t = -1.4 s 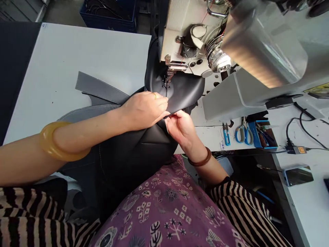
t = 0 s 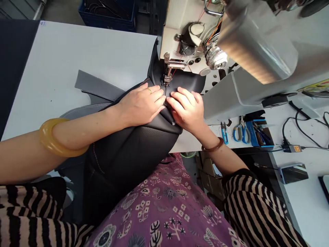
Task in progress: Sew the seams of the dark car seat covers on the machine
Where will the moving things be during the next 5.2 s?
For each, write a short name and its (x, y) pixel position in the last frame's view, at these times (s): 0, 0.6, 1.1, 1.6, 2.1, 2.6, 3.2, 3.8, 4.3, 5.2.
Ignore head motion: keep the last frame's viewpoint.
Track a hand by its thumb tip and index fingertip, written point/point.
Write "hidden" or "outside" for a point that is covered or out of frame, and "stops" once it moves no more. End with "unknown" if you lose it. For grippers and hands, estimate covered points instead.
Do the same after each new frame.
dark car seat cover: (139, 148) (130, 152) (121, 152) (114, 142) (111, 139) (108, 137) (109, 132) stops
left hand: (164, 106)/(164, 99) (170, 123)/(167, 105) (165, 119)/(153, 105) (161, 117)/(151, 101) (162, 113)/(153, 99) (162, 110)/(154, 94) (159, 111)/(151, 95) stops
right hand: (173, 107)/(168, 105) (174, 100)/(168, 98) (166, 99)/(166, 96) (165, 97)/(164, 100) (171, 98)/(168, 99) (174, 91)/(170, 92) (175, 87)/(170, 89) stops

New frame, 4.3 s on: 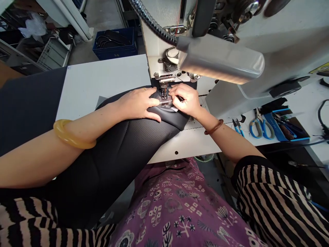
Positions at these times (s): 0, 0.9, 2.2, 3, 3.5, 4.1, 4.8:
dark car seat cover: (121, 145) (122, 145) (119, 117) (130, 93) (153, 111) (162, 114) (161, 112)
left hand: (160, 120)/(153, 107) (160, 119)/(154, 107) (135, 138)/(141, 111) (141, 118)/(138, 100) (149, 109)/(160, 108) (154, 96)/(148, 99) (155, 122)/(160, 108)
right hand: (173, 97)/(169, 98) (174, 96)/(168, 98) (178, 96)/(170, 95) (161, 109)/(169, 110) (160, 121)/(167, 120) (170, 115)/(169, 110) (167, 109)/(166, 107)

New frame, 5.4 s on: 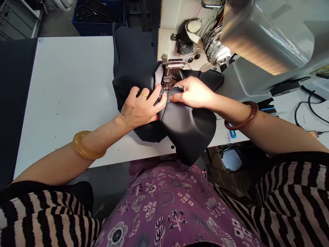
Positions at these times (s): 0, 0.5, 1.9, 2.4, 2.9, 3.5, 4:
dark car seat cover: (162, 103) (165, 102) (170, 104) (170, 104) stops
left hand: (156, 109)/(168, 98) (156, 106)/(165, 93) (157, 100)/(161, 91) (158, 99)/(161, 91) (156, 100)/(161, 92) (151, 101)/(161, 92) (152, 100)/(160, 92)
right hand: (171, 98)/(178, 97) (173, 87)/(178, 83) (171, 83)/(175, 78) stops

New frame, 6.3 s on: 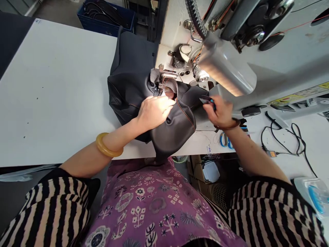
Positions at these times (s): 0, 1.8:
dark car seat cover: (152, 99) (155, 111)
blue thread snips: (208, 102) (202, 142)
left hand: (173, 105)/(175, 103) (132, 116)/(151, 110)
right hand: (203, 111)/(206, 107) (177, 119)/(170, 119)

